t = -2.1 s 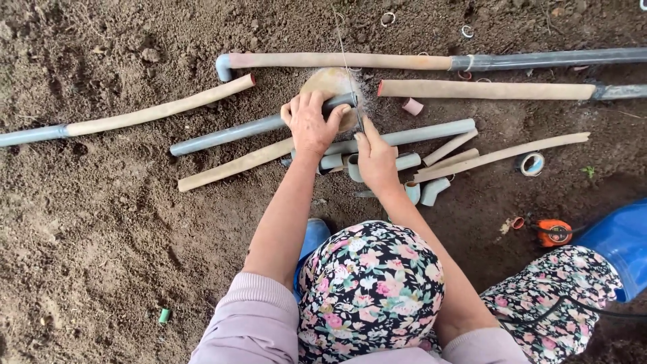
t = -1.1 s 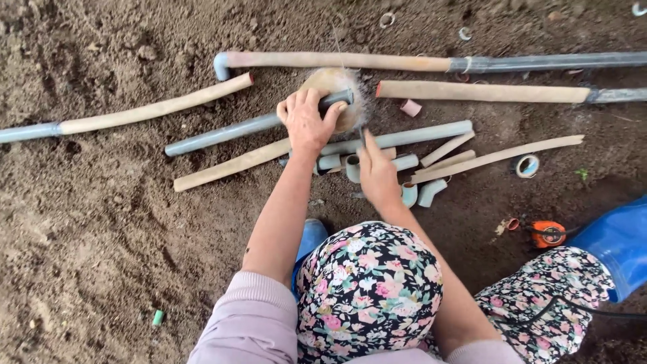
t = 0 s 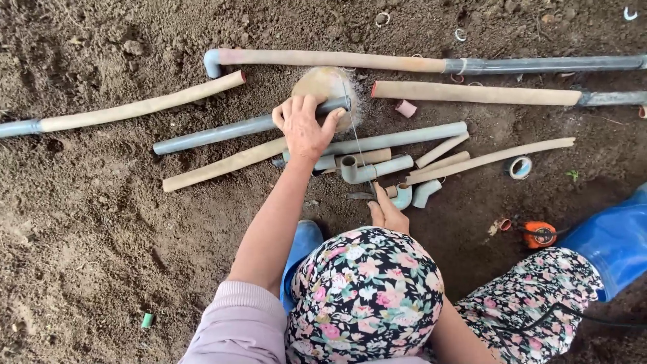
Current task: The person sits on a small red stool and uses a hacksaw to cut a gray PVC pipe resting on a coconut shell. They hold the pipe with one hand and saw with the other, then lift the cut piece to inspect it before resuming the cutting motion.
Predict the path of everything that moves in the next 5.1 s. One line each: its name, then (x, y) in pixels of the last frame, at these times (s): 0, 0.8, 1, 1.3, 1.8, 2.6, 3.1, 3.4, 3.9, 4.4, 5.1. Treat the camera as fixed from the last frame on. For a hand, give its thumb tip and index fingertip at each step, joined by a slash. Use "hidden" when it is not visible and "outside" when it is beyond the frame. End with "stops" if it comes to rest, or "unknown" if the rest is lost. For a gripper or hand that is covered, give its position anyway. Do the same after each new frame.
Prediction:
hacksaw blade with dark handle: (359, 148) (357, 144) (359, 142) (342, 75) (359, 148) (355, 125) (348, 94) (348, 88) (357, 130) (350, 104) (357, 145)
right hand: (370, 204)/(375, 183) (368, 203)/(373, 183) (373, 198)/(376, 179) (354, 132)/(358, 113) (370, 205)/(374, 186) (365, 178)/(370, 160) (360, 149)/(364, 132) (357, 147)/(362, 131) (369, 184)/(373, 165) (359, 158)/(363, 141) (374, 208)/(373, 193)

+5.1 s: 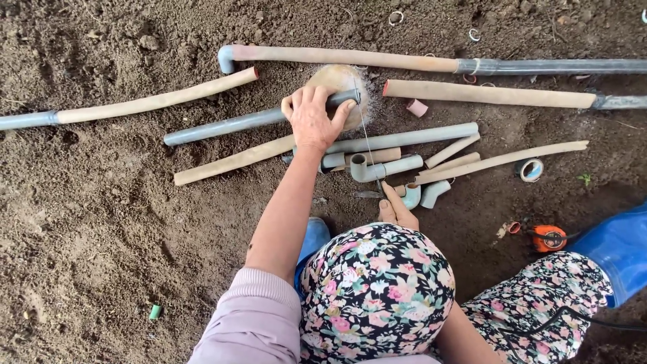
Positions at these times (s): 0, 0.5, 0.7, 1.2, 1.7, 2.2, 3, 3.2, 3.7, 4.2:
hacksaw blade with dark handle: (368, 142) (368, 142) (369, 142) (368, 142) (370, 140) (370, 139) (367, 128) (371, 141) (364, 112) (369, 133)
right hand: (384, 205)/(382, 190) (382, 202)/(383, 187) (382, 202)/(382, 186) (384, 203)/(384, 186) (384, 198)/(384, 182) (386, 197)/(386, 181) (382, 184)/(381, 169) (386, 200)/(386, 183) (380, 163)/(379, 146) (384, 185)/(384, 167)

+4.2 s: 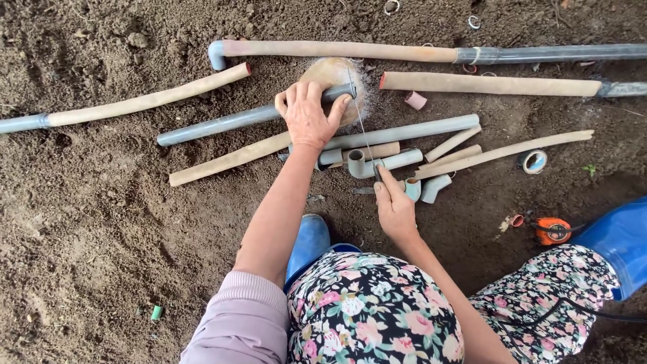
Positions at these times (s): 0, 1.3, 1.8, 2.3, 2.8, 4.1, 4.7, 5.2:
hacksaw blade with dark handle: (364, 130) (351, 80) (358, 110) (355, 95) (363, 127) (351, 77) (355, 97) (362, 118)
right hand: (380, 183)/(381, 165) (365, 141)/(368, 121) (372, 159)/(374, 140) (369, 151)/(372, 130) (379, 187)/(380, 168) (364, 130)/(366, 112) (371, 151)/(371, 133) (377, 176)/(378, 157)

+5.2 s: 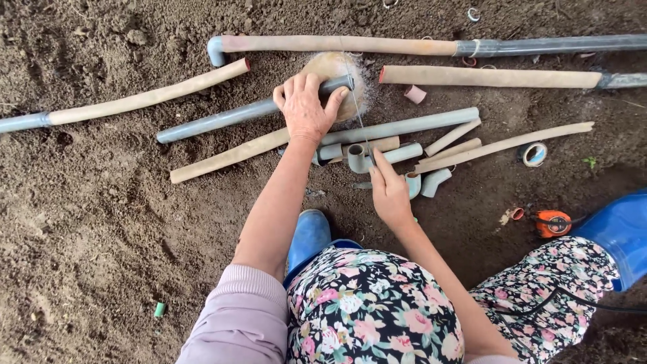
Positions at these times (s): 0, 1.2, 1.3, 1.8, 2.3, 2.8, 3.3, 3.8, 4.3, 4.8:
hacksaw blade with dark handle: (359, 113) (365, 123) (361, 112) (361, 113) (346, 62) (365, 133) (343, 65) (362, 125) (354, 89) (351, 71)
right hand: (374, 170)/(375, 151) (381, 186)/(382, 167) (376, 164)/(377, 145) (376, 170)/(377, 152) (360, 118)/(362, 99) (380, 196)/(382, 176) (360, 120)/(363, 102) (378, 181)/(381, 162) (367, 145)/(370, 127) (365, 130)/(368, 111)

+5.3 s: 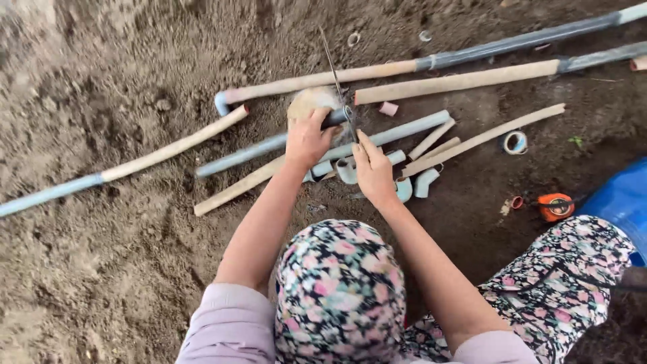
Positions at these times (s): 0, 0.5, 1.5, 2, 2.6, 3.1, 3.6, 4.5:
gray PVC pipe: (272, 144) (248, 74) (309, 93) (265, 77) (246, 89) (251, 98) (247, 102) (238, 103)
hacksaw blade with dark handle: (339, 88) (446, 39) (486, 71) (445, 84) (421, 71) (419, 74) (423, 83) (404, 91)
left hand: (337, 128)/(330, 111) (382, 74)/(379, 52) (425, 87)/(417, 64) (362, 61)/(359, 45) (374, 64)/(370, 54) (372, 73)/(367, 65) (369, 70)/(363, 61) (360, 71)/(350, 47)
right hand: (358, 146)/(360, 132) (442, 139)/(441, 111) (477, 153)/(481, 120) (452, 173)/(449, 139) (432, 158)/(433, 127) (431, 173)/(428, 143) (434, 175)/(431, 143) (420, 182)/(417, 154)

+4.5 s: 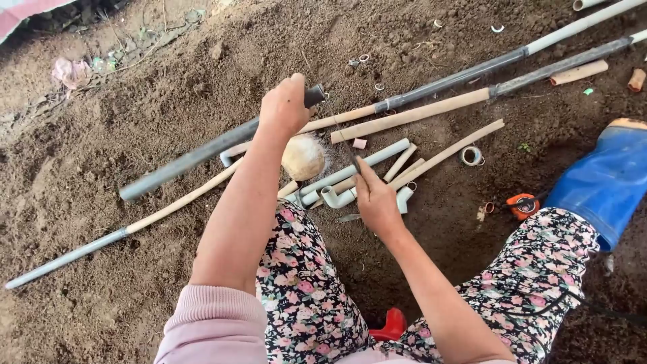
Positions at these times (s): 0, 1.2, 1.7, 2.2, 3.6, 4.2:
gray PVC pipe: (224, 143) (237, 143) (239, 143) (236, 142) (242, 137) (246, 144)
hacksaw blade with dark handle: (334, 116) (328, 100) (329, 98) (332, 102) (343, 117) (334, 89)
left hand: (311, 111)/(300, 96) (320, 116)/(309, 104) (319, 112)/(308, 99) (320, 112)/(309, 100) (329, 104)/(318, 97) (334, 113)/(324, 104)
right hand: (358, 178)/(356, 160) (348, 154)/(349, 134) (348, 153)/(348, 131) (355, 161)/(354, 142) (364, 166)/(364, 146) (356, 150)/(359, 130)

